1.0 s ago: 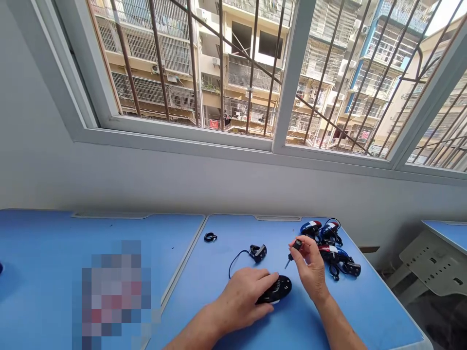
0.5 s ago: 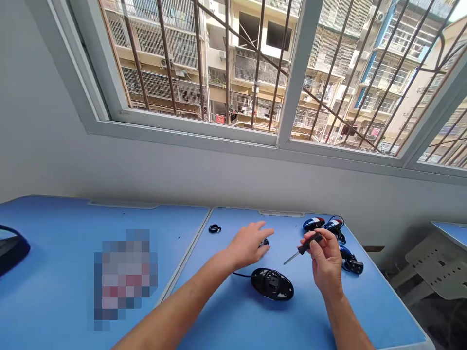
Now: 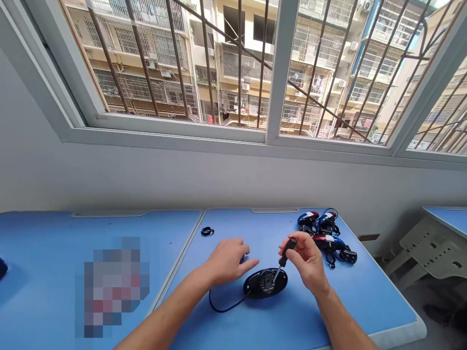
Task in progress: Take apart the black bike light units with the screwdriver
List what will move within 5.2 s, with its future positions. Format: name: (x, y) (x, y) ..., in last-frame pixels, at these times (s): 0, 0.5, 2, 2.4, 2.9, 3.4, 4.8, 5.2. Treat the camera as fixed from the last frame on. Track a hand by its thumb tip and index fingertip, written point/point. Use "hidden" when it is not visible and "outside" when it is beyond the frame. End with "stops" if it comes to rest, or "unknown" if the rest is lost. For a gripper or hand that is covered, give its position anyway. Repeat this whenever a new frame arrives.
black-handled screwdriver: (285, 256) (284, 255) (278, 246) stops
black bike light body with wired switch: (265, 283) (263, 281) (251, 267) stops
left hand: (213, 255)/(206, 259) (224, 297)/(232, 264) (221, 287)/(227, 262) (222, 285)/(228, 260) stops

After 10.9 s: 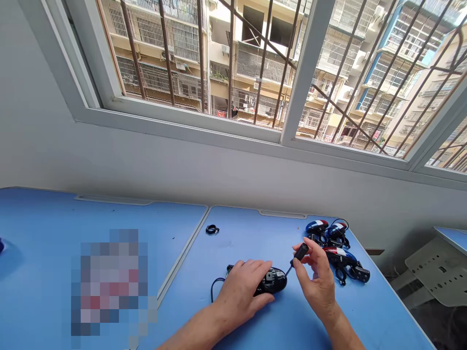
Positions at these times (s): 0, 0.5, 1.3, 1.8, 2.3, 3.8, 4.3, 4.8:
black bike light body with wired switch: (267, 281) (268, 280) (269, 281) (268, 282) (267, 281) (266, 274) (264, 270) (263, 266)
left hand: (228, 294)/(235, 267) (228, 297)/(235, 267) (228, 295)/(235, 267) (224, 294)/(235, 267) (213, 292)/(229, 268) (213, 282)/(227, 258) (211, 275)/(225, 255) (208, 271)/(224, 250)

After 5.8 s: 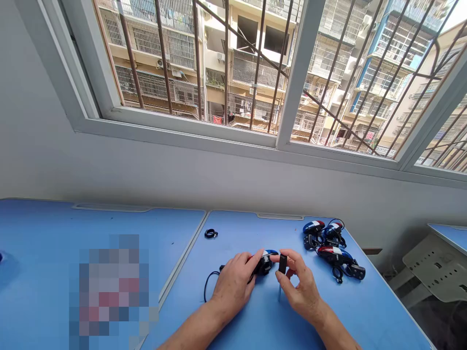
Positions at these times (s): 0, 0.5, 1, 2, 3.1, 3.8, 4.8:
black-handled screwdriver: (282, 270) (290, 262) (300, 253) (301, 272) hidden (288, 251) hidden
black bike light body with wired switch: (260, 265) (258, 265) (259, 266) (261, 267) (266, 274) stops
red, white and blue light cover: (263, 254) (261, 254) (263, 256) (267, 261) (268, 266) stops
right hand: (240, 271)/(239, 252) (248, 260)/(251, 244) (256, 249)/(262, 244) (260, 273)/(251, 262) (230, 272)/(227, 253) (230, 278)/(227, 255) (229, 274)/(227, 253)

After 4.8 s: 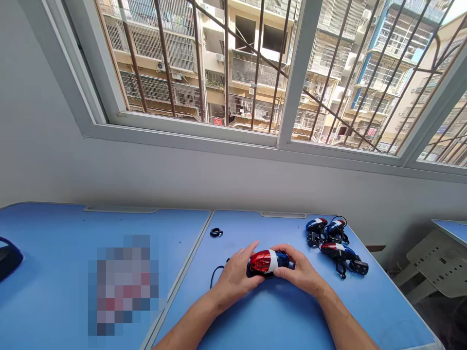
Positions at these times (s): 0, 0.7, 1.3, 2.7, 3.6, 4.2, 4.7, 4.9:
black bike light body with wired switch: (267, 272) (266, 268) (266, 271) (262, 256) (263, 256) (262, 255) (258, 246) (257, 247)
red, white and blue light cover: (271, 261) (280, 243) stops
left hand: (217, 274)/(221, 241) (218, 275)/(229, 257) (220, 274)/(231, 260) (219, 254)/(225, 248) (219, 257)/(224, 247) (219, 255)/(224, 247) (216, 248)/(217, 241) (215, 248)/(216, 241)
right hand: (234, 269)/(231, 250) (240, 247)/(241, 237) (244, 249)/(244, 235) (240, 246)/(237, 245) (241, 248)/(240, 250) (239, 250)/(242, 253) (234, 259)/(239, 260) (234, 262)/(237, 262)

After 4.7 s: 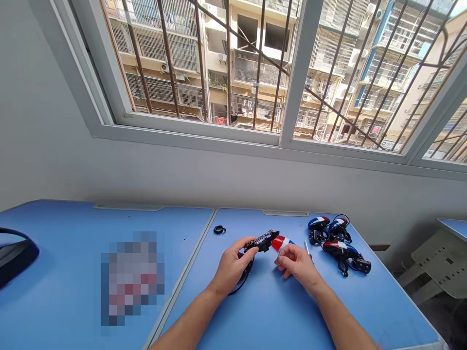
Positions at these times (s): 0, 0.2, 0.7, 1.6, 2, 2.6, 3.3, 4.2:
black bike light body with wired switch: (259, 244) (258, 244) (248, 231) (251, 229) (246, 229) (253, 223) stops
left hand: (218, 245)/(219, 239) (217, 245)/(218, 239) (206, 232)/(206, 227) (208, 237)/(209, 219) (198, 255)/(204, 230) (205, 244)/(215, 237) (193, 294)/(201, 304) (167, 249)/(174, 257)
right hand: (236, 257)/(240, 257) (236, 259)/(239, 259) (237, 262)/(238, 262) (237, 262)/(238, 261) (237, 263)/(237, 263) (236, 263)/(237, 264) (235, 264)/(235, 268) (182, 251)/(179, 254)

